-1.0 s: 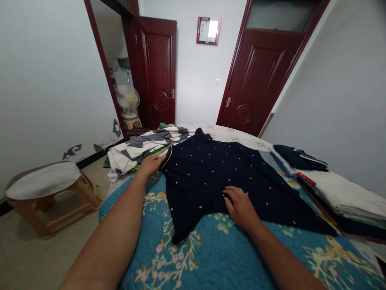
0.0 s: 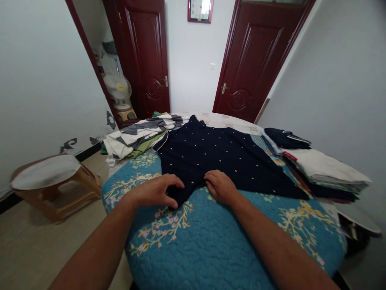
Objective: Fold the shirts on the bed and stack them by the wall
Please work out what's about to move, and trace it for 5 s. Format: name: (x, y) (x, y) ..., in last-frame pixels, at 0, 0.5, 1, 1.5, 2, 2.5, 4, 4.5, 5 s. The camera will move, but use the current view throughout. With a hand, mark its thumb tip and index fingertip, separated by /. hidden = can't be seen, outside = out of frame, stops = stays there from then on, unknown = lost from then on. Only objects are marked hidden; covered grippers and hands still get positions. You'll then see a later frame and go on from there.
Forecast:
navy polka-dot shirt: (220, 159) (225, 159) (224, 159) (223, 158) (222, 158) (222, 157) (213, 150) (216, 153) (220, 156)
left hand: (178, 200)/(184, 186) (172, 176)/(170, 180) (175, 170)/(174, 170) (172, 173)/(173, 168) (171, 178)/(177, 170) (169, 171)/(174, 171) (170, 165)/(170, 161) (171, 168)/(166, 167) (166, 158)/(167, 159)
right hand: (208, 183)/(203, 180) (208, 182)/(205, 183) (209, 172)/(208, 173) (196, 192)/(194, 188) (208, 173)/(205, 168) (208, 177)/(202, 173) (295, 193)/(289, 188) (299, 196)/(293, 189) (300, 191)/(296, 184)

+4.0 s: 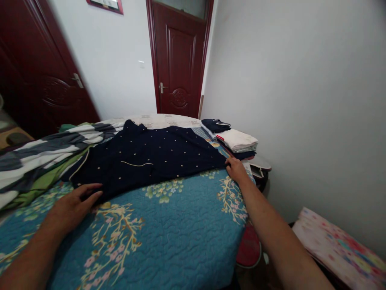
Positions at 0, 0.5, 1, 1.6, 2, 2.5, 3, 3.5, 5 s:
navy polka-dot shirt: (156, 155) (159, 157) (163, 158) (159, 179) (164, 177) (153, 171) (157, 163) (159, 162) (158, 166)
left hand: (102, 191)/(102, 186) (103, 195)/(96, 197) (87, 186)/(93, 187) (71, 225)/(77, 222) (112, 195)/(107, 194) (82, 177)/(82, 177) (100, 148)/(98, 146) (78, 183)/(73, 181) (98, 171)/(97, 169)
right hand: (228, 166)/(224, 164) (230, 168)/(226, 163) (229, 163)/(227, 159) (241, 176)/(238, 175) (238, 177)/(235, 175) (233, 162)/(231, 162) (207, 144)/(208, 144) (213, 152)/(214, 149) (184, 167)/(180, 162)

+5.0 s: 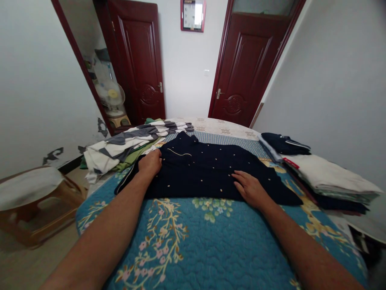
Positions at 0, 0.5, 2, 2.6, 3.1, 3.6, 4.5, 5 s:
left hand: (162, 159)/(161, 157) (172, 158)/(171, 148) (128, 159)/(128, 157) (130, 168)/(131, 175) (132, 165)/(129, 160) (130, 165)/(126, 159) (153, 164)/(150, 159) (162, 159)/(165, 155)
right hand: (236, 183)/(231, 176) (234, 182)/(230, 173) (296, 201)/(294, 202) (297, 193)/(297, 193) (297, 190)/(296, 189) (301, 193)/(301, 192) (291, 192)/(289, 188) (209, 180)/(204, 178)

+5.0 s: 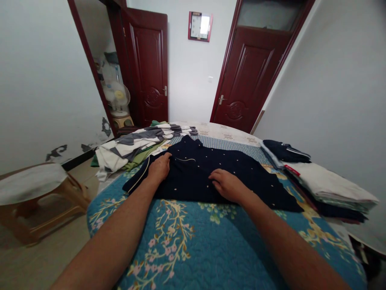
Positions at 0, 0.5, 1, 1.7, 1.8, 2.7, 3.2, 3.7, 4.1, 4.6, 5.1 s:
navy polka-dot shirt: (210, 176) (211, 176) (210, 177) (209, 175) (210, 176) (208, 176) (203, 172) stops
left hand: (169, 161)/(171, 157) (167, 162)/(171, 154) (170, 165)/(169, 157) (163, 169)/(169, 168) (163, 169)/(170, 169) (159, 173)/(165, 175) (176, 166)/(179, 166) (192, 187)/(190, 172) (207, 169)/(204, 168) (229, 177)/(226, 169) (229, 178)/(227, 169)
right hand: (214, 182)/(208, 180) (189, 163)/(191, 159) (197, 162)/(195, 159) (195, 168)/(191, 165) (188, 169)/(188, 164) (195, 186)/(188, 183) (191, 185)/(188, 183) (235, 174)/(238, 169) (265, 175)/(270, 172) (267, 165)/(267, 166) (247, 165)/(247, 165)

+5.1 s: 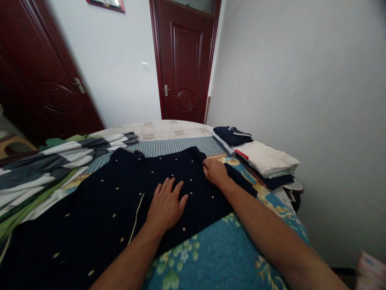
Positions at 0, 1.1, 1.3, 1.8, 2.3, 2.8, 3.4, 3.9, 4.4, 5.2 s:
navy polka-dot shirt: (148, 203) (147, 204) (147, 203) (149, 207) (149, 206) (148, 204) (150, 208) (150, 208) (153, 208) (158, 211)
left hand: (186, 195)/(183, 182) (186, 195)/(183, 182) (186, 196)/(183, 182) (186, 196)/(183, 183) (186, 196)/(183, 183) (186, 196)/(183, 182) (187, 197)/(183, 183) (188, 198)/(183, 183) (183, 198)/(182, 185) (127, 153)/(119, 153)
right hand: (204, 167)/(204, 166) (197, 163)/(197, 152) (195, 160)/(195, 151) (206, 147)/(202, 143) (212, 151)/(215, 140) (190, 166)/(193, 158) (201, 156)/(205, 150) (203, 154)/(207, 150) (207, 149)/(206, 145) (209, 149)/(209, 147)

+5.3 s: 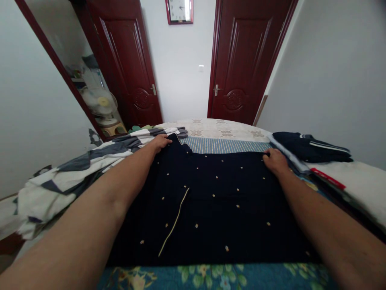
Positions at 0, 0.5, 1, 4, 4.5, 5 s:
navy polka-dot shirt: (196, 205) (199, 199) (203, 207) (193, 210) (192, 209) (193, 213)
left hand: (178, 141)/(173, 140) (170, 129)/(168, 128) (139, 153)/(141, 146) (132, 180)/(132, 171) (129, 177)/(130, 171) (155, 195)/(156, 182)
right hand: (265, 156)/(264, 153) (278, 150)/(279, 148) (318, 178)/(315, 174) (295, 174)/(294, 177) (300, 178)/(296, 177) (270, 203)/(266, 193)

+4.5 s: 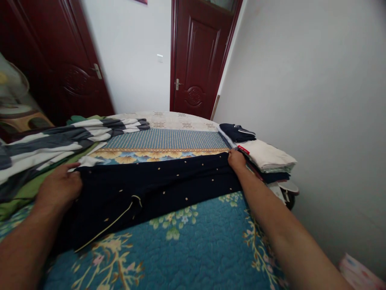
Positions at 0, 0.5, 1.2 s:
left hand: (81, 172)/(80, 166) (119, 181)/(119, 171) (118, 189)/(127, 181)
right hand: (231, 153)/(230, 154) (214, 170)/(212, 165) (155, 209)/(138, 200)

